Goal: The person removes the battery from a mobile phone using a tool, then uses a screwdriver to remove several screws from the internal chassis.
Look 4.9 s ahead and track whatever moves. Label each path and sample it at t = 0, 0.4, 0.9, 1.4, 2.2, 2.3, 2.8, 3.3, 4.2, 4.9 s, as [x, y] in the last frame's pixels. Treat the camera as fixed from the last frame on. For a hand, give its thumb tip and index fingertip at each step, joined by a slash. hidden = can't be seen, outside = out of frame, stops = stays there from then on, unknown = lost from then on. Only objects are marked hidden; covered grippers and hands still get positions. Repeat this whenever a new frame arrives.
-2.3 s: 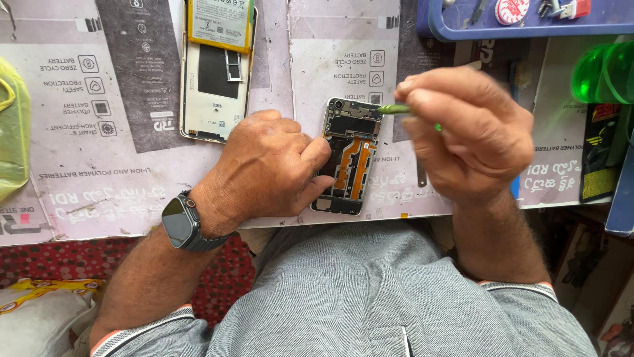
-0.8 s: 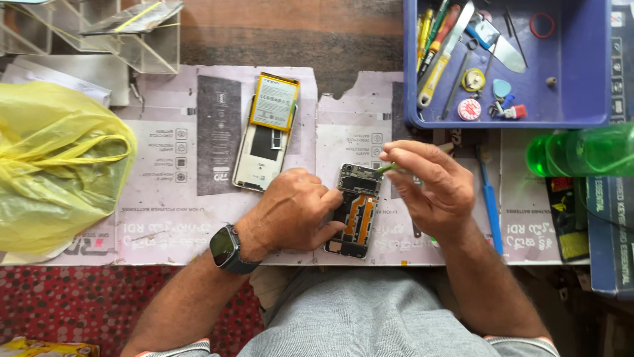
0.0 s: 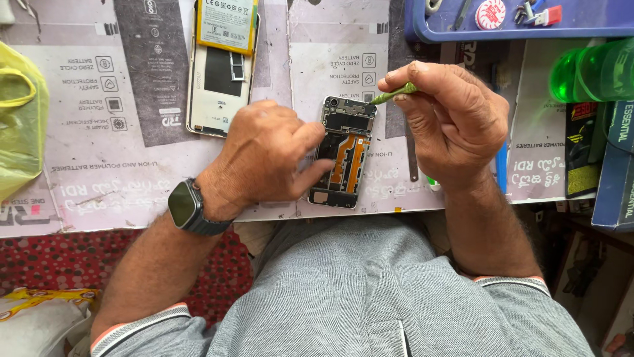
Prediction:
green precision screwdriver: [399, 91] [392, 93] [395, 94] [395, 95] [394, 94] [395, 95] [395, 96] [396, 96] [386, 118] [402, 103]
left hand: [325, 166]/[309, 147] [322, 156]/[309, 137] [322, 157]/[309, 138] [322, 158]/[309, 137] [322, 158]/[308, 139] [322, 158]/[308, 140] [321, 158]/[307, 141] [322, 160]/[306, 142] [323, 126]/[307, 141] [214, 123]/[204, 113]
right hand: [397, 93]/[412, 69] [385, 95]/[402, 70] [390, 95]/[405, 73] [389, 98]/[405, 74] [390, 95]/[408, 75] [389, 97]/[407, 76] [390, 98]/[407, 77] [394, 97]/[413, 76] [399, 125]/[429, 91] [412, 100]/[441, 78]

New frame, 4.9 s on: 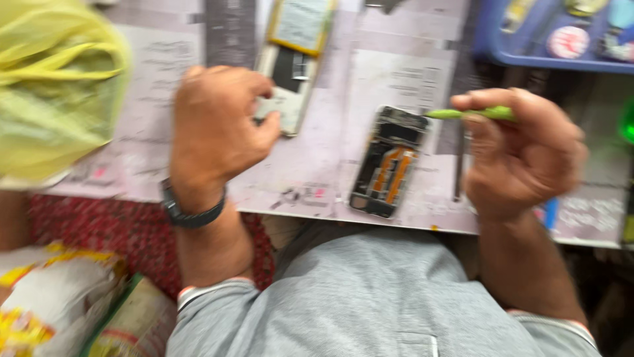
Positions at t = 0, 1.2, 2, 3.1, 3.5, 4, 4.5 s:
green precision screwdriver: [468, 114] [461, 105] [428, 110] [447, 105] [446, 107] [439, 109] [445, 105]
left hand: [274, 109]/[267, 98] [373, 177]/[384, 142] stops
right hand: [478, 113]/[517, 94] [455, 110]/[488, 84] [419, 121]/[431, 97] [444, 103]/[478, 95] [443, 105]/[472, 101] [435, 114]/[451, 101] [441, 115]/[467, 95]

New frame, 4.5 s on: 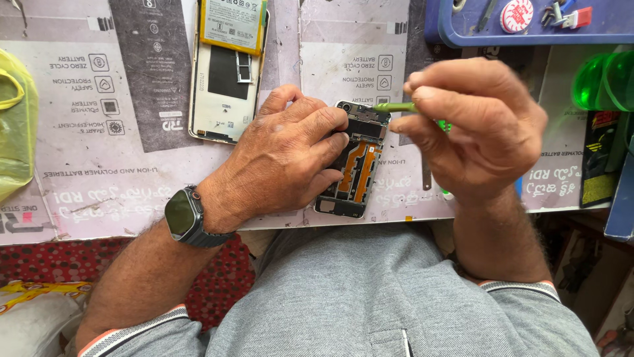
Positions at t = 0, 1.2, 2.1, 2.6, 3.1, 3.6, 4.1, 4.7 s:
green precision screwdriver: [402, 107] [415, 103] [403, 106] [394, 101] stops
right hand: [399, 118]/[424, 95] [392, 108]/[428, 87] [400, 105]/[416, 87] [394, 100]/[410, 84] [393, 104]/[404, 90] [394, 105]/[404, 87] [387, 113]/[402, 91] [386, 121]/[407, 94]

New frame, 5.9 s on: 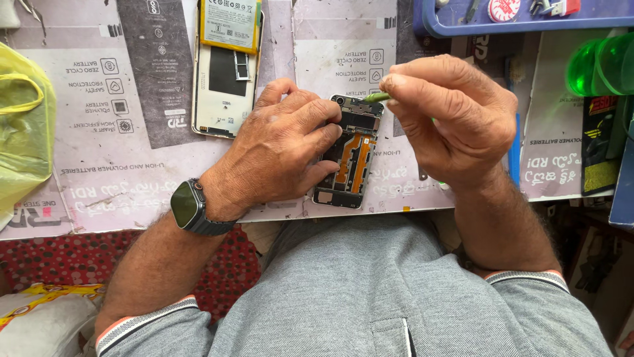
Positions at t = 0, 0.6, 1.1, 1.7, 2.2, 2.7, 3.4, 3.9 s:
green precision screwdriver: [382, 96] [379, 99] [378, 99] [388, 92] [392, 86] [392, 87] [378, 127] [436, 87]
left hand: [330, 170]/[336, 135] [331, 169]/[335, 135] [330, 170]/[336, 135] [330, 170]/[337, 135] [331, 170]/[336, 134] [331, 169]/[335, 133] [341, 135]/[330, 129] [223, 106]/[208, 113]
right hand: [380, 98]/[389, 82] [379, 105]/[389, 86] [381, 104]/[390, 84] [380, 104]/[389, 79] [391, 86]/[404, 66] [390, 86]/[406, 64] [390, 139]/[410, 109] [440, 85]/[486, 56]

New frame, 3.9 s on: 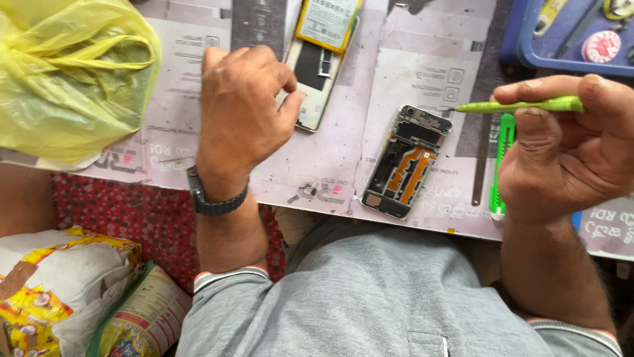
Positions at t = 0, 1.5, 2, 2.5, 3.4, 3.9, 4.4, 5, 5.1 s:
green precision screwdriver: [517, 106] [468, 105] [462, 98] [461, 97] [438, 101] [441, 101] [441, 95] stops
left hand: [301, 91]/[287, 94] [395, 167]/[404, 133] [393, 169]/[404, 132] [393, 169]/[403, 134] [393, 170]/[400, 138] [391, 169]/[404, 134] stops
right hand: [521, 106]/[580, 83] [467, 114]/[510, 86] [460, 108]/[501, 80] [457, 105]/[489, 81] [442, 104]/[459, 84] [433, 110]/[457, 87] [444, 96]/[451, 76] [441, 102]/[451, 82] [446, 95]/[451, 77]

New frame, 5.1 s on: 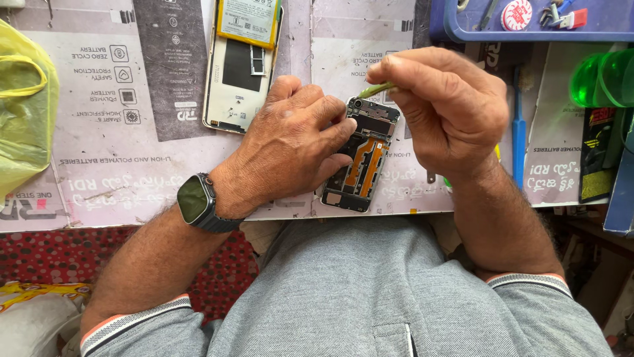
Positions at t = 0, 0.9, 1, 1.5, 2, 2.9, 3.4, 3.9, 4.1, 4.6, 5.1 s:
green precision screwdriver: [382, 87] [383, 86] [380, 90] [384, 89] [384, 91] [379, 96] [381, 96] [379, 96] [381, 93] [384, 94] [383, 105]
left hand: [346, 166]/[353, 127] [346, 166]/[352, 127] [344, 166]/[352, 127] [345, 167]/[352, 127] [344, 166]/[352, 127] [344, 166]/[352, 127] [345, 167]/[352, 127] [344, 165]/[352, 128] [343, 166]/[352, 128] [344, 166]/[351, 126] [339, 124]/[326, 111]
right hand: [387, 86]/[389, 68] [387, 87]/[390, 66] [378, 100]/[388, 75] [382, 90]/[388, 70] [380, 90]/[386, 74] [374, 108]/[387, 84] [378, 99]/[387, 81] [373, 108]/[389, 85] [376, 102]/[386, 83] [384, 94]/[392, 76] [393, 114]/[419, 83]

